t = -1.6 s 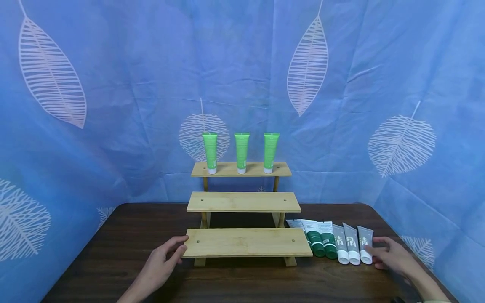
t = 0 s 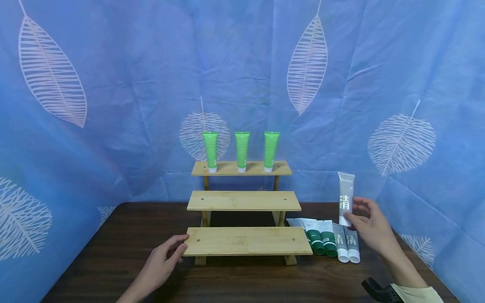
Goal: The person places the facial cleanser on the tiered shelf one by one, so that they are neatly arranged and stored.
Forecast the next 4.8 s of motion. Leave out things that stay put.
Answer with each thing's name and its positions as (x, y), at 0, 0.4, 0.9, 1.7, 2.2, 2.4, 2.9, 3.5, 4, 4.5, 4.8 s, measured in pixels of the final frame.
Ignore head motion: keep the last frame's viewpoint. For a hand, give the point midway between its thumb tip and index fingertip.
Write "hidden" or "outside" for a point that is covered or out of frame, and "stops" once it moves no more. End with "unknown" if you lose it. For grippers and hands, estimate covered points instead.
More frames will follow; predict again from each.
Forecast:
gray tube with white cap: (346, 199) (319, 186) (283, 183) (236, 182) (223, 182) (220, 181) (213, 182) stops
right hand: (354, 205) (327, 193) (291, 190) (245, 188) (228, 187) (225, 187) (219, 188) (216, 189) (218, 189) (235, 190) (255, 192)

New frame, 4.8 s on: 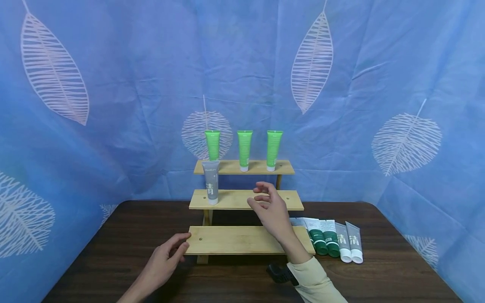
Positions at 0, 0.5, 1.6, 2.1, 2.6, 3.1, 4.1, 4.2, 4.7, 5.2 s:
gray tube with white cap: (355, 242) (355, 242) (355, 242) (355, 242) (354, 243) (355, 242) (354, 240) (354, 240) (356, 238) (358, 220)
right hand: (258, 191) (307, 191) (362, 219) (367, 234) (365, 240) (363, 240) (359, 237) (359, 238) (361, 236) (366, 220)

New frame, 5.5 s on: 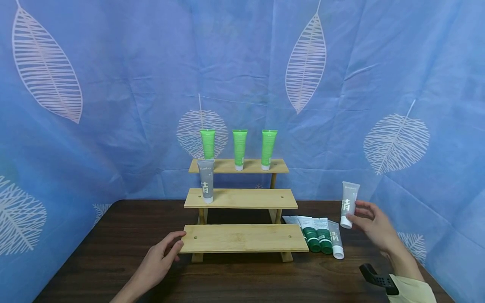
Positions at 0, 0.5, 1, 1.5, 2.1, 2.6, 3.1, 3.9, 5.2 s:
gray tube with white cap: (349, 205) (341, 185) (327, 174) (301, 170) (265, 176) (249, 179) (242, 181) stops
right hand: (356, 208) (348, 193) (333, 185) (308, 179) (273, 185) (257, 187) (250, 189) (247, 188) (265, 186)

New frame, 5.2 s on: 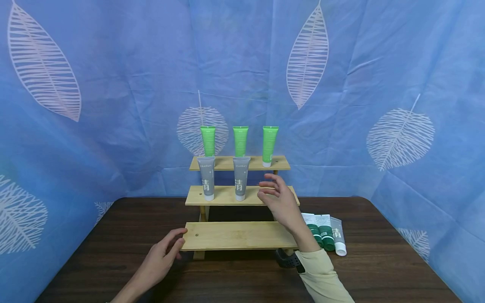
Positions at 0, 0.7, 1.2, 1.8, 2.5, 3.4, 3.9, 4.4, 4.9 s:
gray tube with white cap: (338, 237) (338, 237) (338, 237) (338, 237) (338, 237) (338, 236) (335, 234) (338, 229) (335, 204)
right hand: (266, 183) (307, 186) (338, 191) (347, 213) (347, 230) (342, 233) (339, 232) (345, 227) (343, 206)

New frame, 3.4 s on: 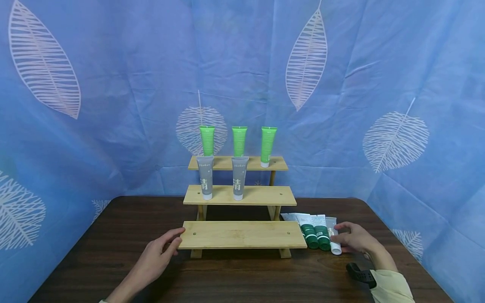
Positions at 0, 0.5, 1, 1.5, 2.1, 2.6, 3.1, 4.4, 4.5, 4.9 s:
gray tube with white cap: (333, 236) (331, 234) (334, 229) (331, 205) (309, 180) (289, 175) (273, 176) (271, 179) stops
right hand: (338, 233) (335, 232) (340, 227) (339, 206) (318, 187) (297, 182) (282, 183) (291, 183) (300, 181) (332, 190)

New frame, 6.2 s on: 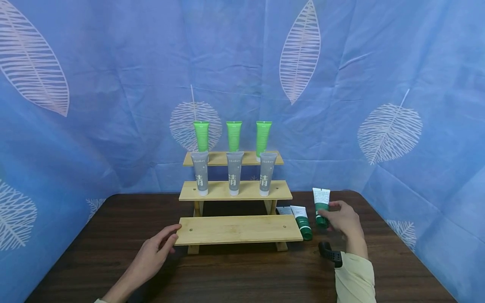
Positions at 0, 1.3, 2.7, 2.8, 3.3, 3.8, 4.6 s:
white and dark green tube: (321, 207) (287, 163) (202, 210) (202, 211) stops
right hand: (331, 209) (294, 170) (207, 213) (207, 215) (206, 218) (208, 218) (250, 186)

